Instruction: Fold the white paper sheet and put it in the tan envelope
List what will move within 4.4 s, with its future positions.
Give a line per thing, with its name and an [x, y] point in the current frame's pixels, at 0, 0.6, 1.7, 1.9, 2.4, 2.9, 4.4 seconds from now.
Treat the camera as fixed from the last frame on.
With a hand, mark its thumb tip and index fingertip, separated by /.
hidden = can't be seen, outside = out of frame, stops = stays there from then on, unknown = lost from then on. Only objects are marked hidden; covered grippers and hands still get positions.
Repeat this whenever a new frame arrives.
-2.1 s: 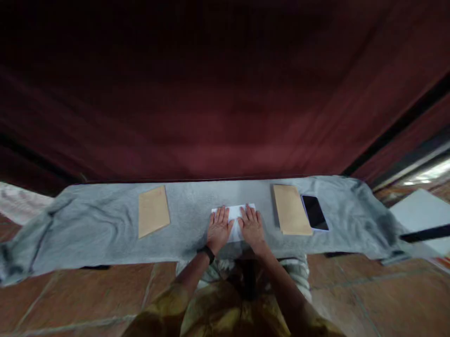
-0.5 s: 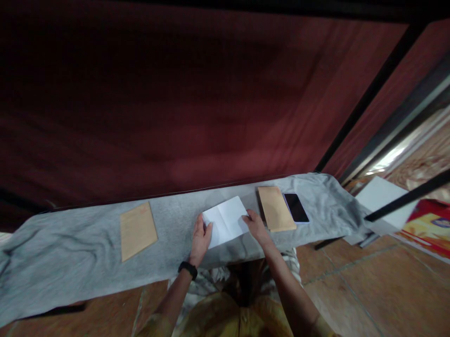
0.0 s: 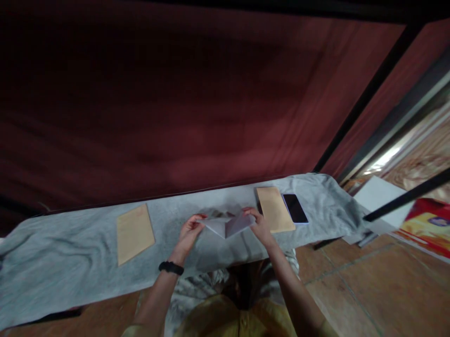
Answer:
white paper sheet: [226, 227] [218, 233] [220, 237] [220, 229] stops
left hand: [205, 223]/[205, 222] [217, 255]/[226, 252] [206, 256]/[213, 252] [208, 243]/[209, 242] [205, 235]/[205, 240] [205, 232]/[203, 236] [226, 233]/[218, 222]
right hand: [246, 219]/[243, 218] [245, 231]/[240, 224] [241, 246]/[233, 245] [236, 238]/[234, 239] [235, 230]/[237, 231] [234, 227]/[237, 226] [227, 237]/[224, 224]

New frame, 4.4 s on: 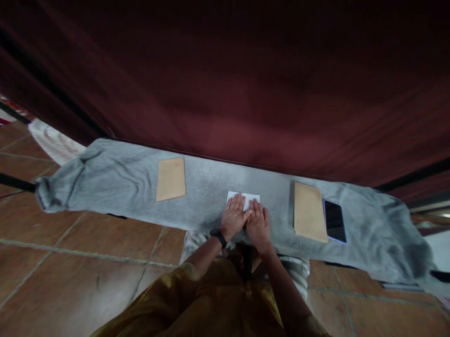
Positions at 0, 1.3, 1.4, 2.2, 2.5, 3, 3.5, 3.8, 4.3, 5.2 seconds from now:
white paper sheet: [243, 203] [243, 205] [243, 205] [243, 204] [240, 189] [246, 205] [247, 208] stops
left hand: [250, 213]/[245, 199] [244, 211]/[240, 198] [244, 214]/[242, 201] [231, 217]/[243, 213] [232, 203]/[236, 202] [240, 214]/[237, 215] [234, 215]/[233, 201] [239, 215]/[241, 204] [244, 214]/[242, 200] [254, 222]/[258, 210]
right hand: [250, 217]/[250, 204] [252, 212]/[256, 200] [251, 212]/[256, 199] [253, 215]/[254, 204] [267, 214]/[273, 204] [258, 217]/[255, 219] [265, 211]/[265, 203] [252, 220]/[254, 210] [255, 225]/[260, 212] [260, 236]/[260, 223]

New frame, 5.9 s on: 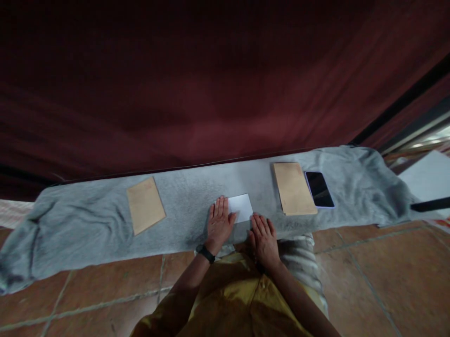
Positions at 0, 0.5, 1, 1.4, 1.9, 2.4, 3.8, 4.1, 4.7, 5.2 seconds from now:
left hand: [234, 214]/[227, 200] [229, 217]/[221, 203] [242, 220]/[240, 206] [245, 236]/[238, 213] [244, 238]/[241, 215] [231, 232]/[225, 213] [231, 216]/[226, 206] [225, 209]/[219, 192] [243, 219]/[242, 205] [239, 228]/[233, 210]
right hand: [253, 233]/[251, 218] [240, 215]/[239, 202] [244, 213]/[241, 200] [241, 215]/[241, 201] [247, 233]/[244, 217] [249, 233]/[248, 216] [249, 210]/[248, 206] [257, 210]/[259, 201] [256, 215]/[254, 206] [252, 229]/[251, 212]

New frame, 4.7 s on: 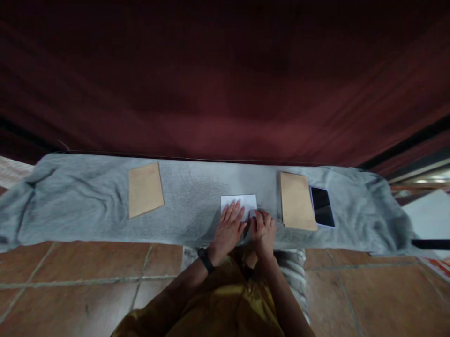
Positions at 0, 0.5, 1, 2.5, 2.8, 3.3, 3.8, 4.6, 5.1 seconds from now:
left hand: [242, 222]/[243, 208] [236, 230]/[233, 211] [223, 224]/[228, 214] [234, 213]/[233, 198] [228, 212]/[226, 197] [244, 219]/[243, 205] [241, 220]/[239, 205] [232, 239]/[229, 219] [245, 221]/[240, 205]
right hand: [255, 220]/[255, 211] [249, 234]/[251, 217] [250, 233]/[251, 218] [243, 212]/[248, 199] [245, 211]/[251, 198] [247, 212]/[251, 199] [247, 229]/[246, 215] [250, 234]/[250, 219] [251, 234]/[250, 221]

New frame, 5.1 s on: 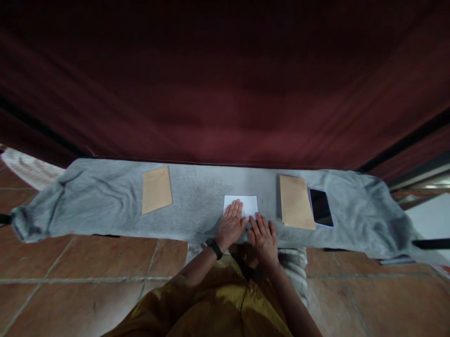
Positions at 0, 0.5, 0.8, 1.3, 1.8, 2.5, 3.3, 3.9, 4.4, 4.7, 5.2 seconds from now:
left hand: [246, 219]/[242, 205] [248, 211]/[247, 198] [244, 211]/[244, 198] [236, 214]/[229, 199] [229, 220]/[234, 211] [231, 197]/[230, 200] [242, 218]/[238, 204] [237, 215]/[233, 202] [238, 213]/[237, 199] [236, 212]/[237, 199] [233, 211]/[231, 198]
right hand: [252, 232]/[251, 219] [254, 227]/[252, 216] [249, 212]/[249, 202] [249, 211]/[251, 200] [249, 211]/[251, 200] [260, 210]/[256, 208] [255, 214]/[258, 206] [246, 217]/[251, 204] [244, 212]/[250, 201] [239, 211]/[242, 200] [247, 212]/[253, 200]

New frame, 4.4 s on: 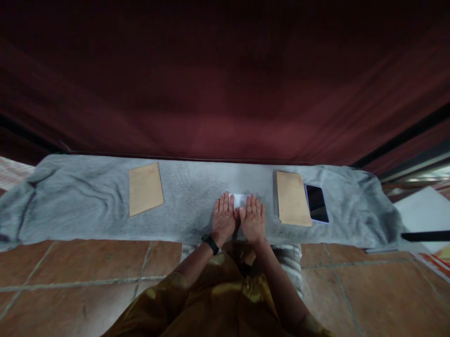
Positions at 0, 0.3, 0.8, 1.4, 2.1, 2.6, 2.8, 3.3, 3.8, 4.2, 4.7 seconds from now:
left hand: [234, 211]/[232, 197] [232, 211]/[232, 198] [229, 210]/[227, 197] [234, 233]/[232, 215] [230, 231]/[228, 214] [229, 201]/[231, 195] [229, 195]/[232, 195] [227, 222]/[237, 218] [234, 219]/[233, 204] [239, 217]/[238, 202] [244, 225]/[241, 207]

